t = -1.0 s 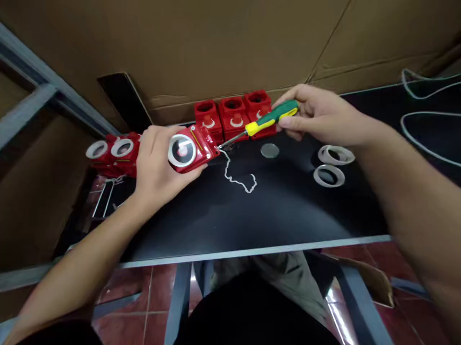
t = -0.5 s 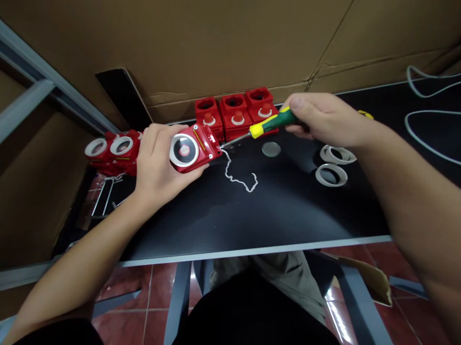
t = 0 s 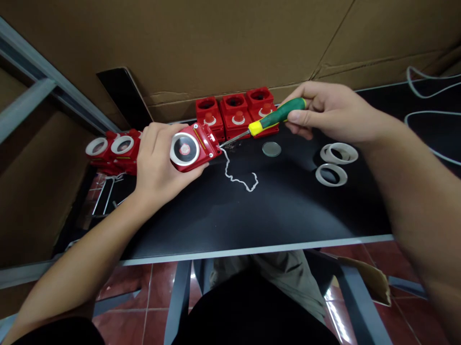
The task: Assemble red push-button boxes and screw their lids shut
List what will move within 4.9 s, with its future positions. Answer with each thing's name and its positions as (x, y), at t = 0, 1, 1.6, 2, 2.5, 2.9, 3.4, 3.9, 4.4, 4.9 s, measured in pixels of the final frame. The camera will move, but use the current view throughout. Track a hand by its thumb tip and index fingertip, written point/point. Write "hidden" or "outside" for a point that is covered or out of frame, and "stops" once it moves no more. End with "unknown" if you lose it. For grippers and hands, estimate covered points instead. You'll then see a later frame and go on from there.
red push-button box with white-ringed window: (190, 149) (190, 150) (191, 149) (191, 149) (191, 149) (191, 149) (194, 152) (198, 173) (184, 172) (184, 172)
green and yellow screwdriver: (264, 124) (261, 124) (264, 127) (264, 127) (265, 129) (266, 129) (327, 99) (277, 147) (253, 168) (252, 154)
white string: (236, 179) (236, 179) (236, 179) (236, 179) (236, 179) (236, 179) (236, 179) (236, 175) (231, 178) (226, 175)
left hand: (205, 162)/(196, 131) (205, 164)/(193, 130) (206, 163)/(194, 131) (206, 165)/(192, 131) (205, 164)/(194, 132) (207, 165)/(192, 132) (207, 168)/(196, 128) (203, 180)/(205, 157) (226, 218)/(236, 220) (238, 195)/(244, 185)
right hand: (284, 120)/(283, 115) (283, 115)/(278, 120) (279, 135)/(276, 115) (285, 119)/(285, 129) (277, 124)/(279, 121) (284, 116)/(295, 133) (330, 41)/(333, 80) (260, 166)/(270, 158) (256, 174)/(249, 171) (252, 164)/(249, 153)

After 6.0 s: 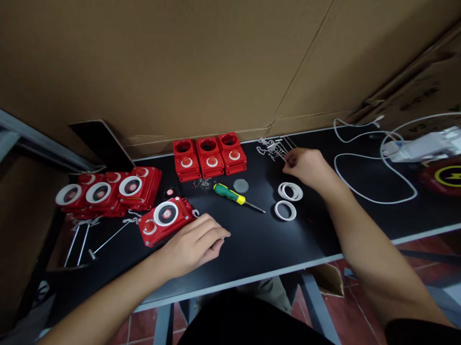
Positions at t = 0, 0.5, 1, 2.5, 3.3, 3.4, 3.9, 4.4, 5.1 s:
small T-shaped metal hammer: (284, 155) (283, 144) (302, 152) (222, 232) (223, 227) (223, 232) (224, 230) (236, 230) (236, 230)
white string: (196, 213) (214, 234) (212, 234) (218, 230) (215, 228) (214, 232) (218, 229) (218, 219) (221, 229)
left hand: (221, 239)/(230, 239) (219, 234)/(225, 236) (213, 227)/(217, 230) (218, 234)/(219, 227) (212, 226)/(214, 233) (208, 226)/(209, 234) (216, 237)/(217, 229) (220, 232)/(222, 236) (224, 239)/(223, 239)
right hand: (286, 166)/(283, 163) (289, 156)/(290, 153) (300, 146)/(308, 150) (224, 237)/(221, 237) (228, 228)/(224, 228) (229, 231)/(227, 232) (216, 237)/(220, 239) (224, 211)/(221, 211) (223, 225)/(218, 225)

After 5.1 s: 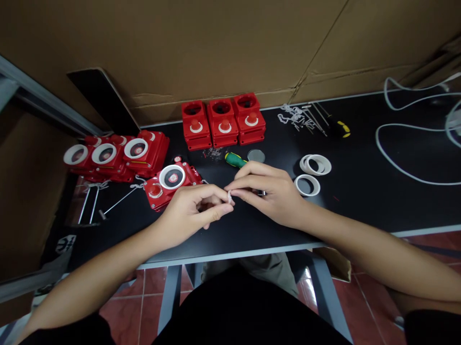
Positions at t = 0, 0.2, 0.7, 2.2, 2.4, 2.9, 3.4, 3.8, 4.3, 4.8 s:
white string: (230, 196) (230, 195) (227, 196) (237, 205) (237, 203) (228, 191) (233, 199) (236, 194) (236, 198) (234, 202)
left hand: (233, 207)/(231, 207) (229, 201)/(237, 205) (228, 199)/(234, 197) (235, 217)/(243, 224) (232, 213)/(241, 221) (228, 197)/(233, 193) (242, 209)/(235, 210) (243, 212)/(238, 214) (241, 205)/(233, 208) (233, 206)/(226, 215)
right hand: (232, 192)/(226, 192) (232, 190)/(225, 191) (240, 187)/(231, 184) (241, 195)/(233, 199) (245, 191)/(240, 196) (236, 201)/(244, 209) (234, 209)/(235, 213) (245, 181)/(237, 184) (241, 190)/(236, 194) (241, 192)/(239, 196)

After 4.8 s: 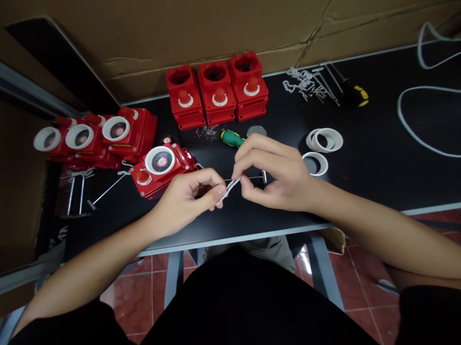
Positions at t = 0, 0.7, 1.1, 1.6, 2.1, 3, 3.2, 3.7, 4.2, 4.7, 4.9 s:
white string: (230, 187) (240, 186) (236, 189) (226, 181) (232, 183) (233, 184) (219, 175) (228, 182) stops
left hand: (229, 191)/(222, 201) (231, 199)/(226, 206) (233, 210)/(231, 214) (228, 182)/(230, 183) (239, 192)/(231, 192) (240, 196)/(231, 207) (226, 180)/(227, 182) (233, 189)/(232, 191) (239, 192)/(230, 193) (240, 192)/(227, 190) (243, 191)/(225, 190)
right hand: (238, 175)/(236, 180) (241, 179)/(251, 176) (236, 176)/(233, 171) (233, 201)/(240, 210) (234, 180)/(233, 173) (242, 165)/(233, 170) (232, 183)/(229, 184) (237, 189)/(241, 193) (233, 187)/(233, 188) (226, 195)/(233, 183) (226, 198)/(232, 185)

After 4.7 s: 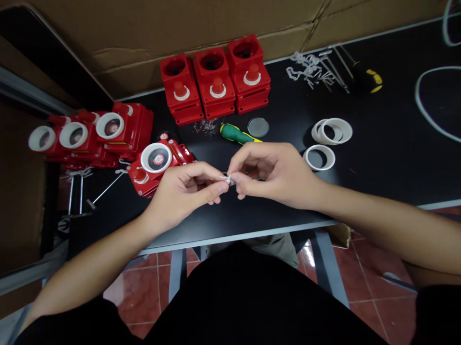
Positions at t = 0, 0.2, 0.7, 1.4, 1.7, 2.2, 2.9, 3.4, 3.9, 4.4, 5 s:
white string: (228, 180) (228, 180) (225, 178) (230, 182) (231, 173) (235, 171) (227, 180) (232, 187) (230, 186) (229, 181) (227, 177)
left hand: (239, 190)/(227, 188) (242, 189)/(224, 188) (238, 189)/(222, 177) (235, 188)/(219, 187) (233, 192)/(219, 186) (232, 190)/(227, 199) (234, 189)/(236, 195) (241, 197)/(233, 193) (243, 192)/(229, 192) (239, 185)/(226, 186) (237, 182)/(226, 183)
right hand: (225, 193)/(232, 180) (225, 196)/(231, 182) (225, 194)/(229, 180) (225, 192)/(231, 182) (233, 171)/(241, 169) (251, 155)/(247, 162) (235, 187)/(235, 190) (235, 185)/(238, 188) (228, 194)/(236, 184) (227, 185)/(232, 183) (228, 182)/(233, 178)

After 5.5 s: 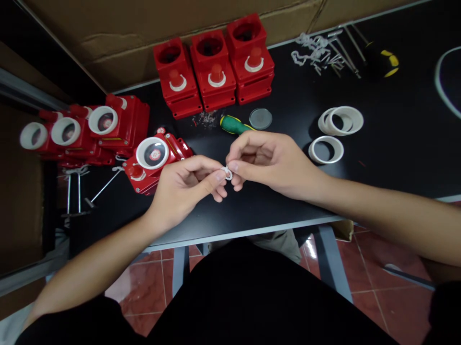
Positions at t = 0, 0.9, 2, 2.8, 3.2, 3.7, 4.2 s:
white string: (228, 173) (223, 169) (225, 170) (220, 172) (220, 179) stops
left hand: (238, 175)/(227, 177) (233, 169)/(221, 178) (220, 175)/(225, 173) (217, 185)/(229, 179) (218, 180)/(223, 180) (219, 177)/(220, 187) (219, 178)/(213, 185)
right hand: (222, 180)/(231, 165) (221, 179)/(226, 177) (215, 177)/(225, 178) (209, 187)/(224, 186) (209, 194)/(222, 189) (208, 193)/(220, 184) (210, 186)/(222, 181)

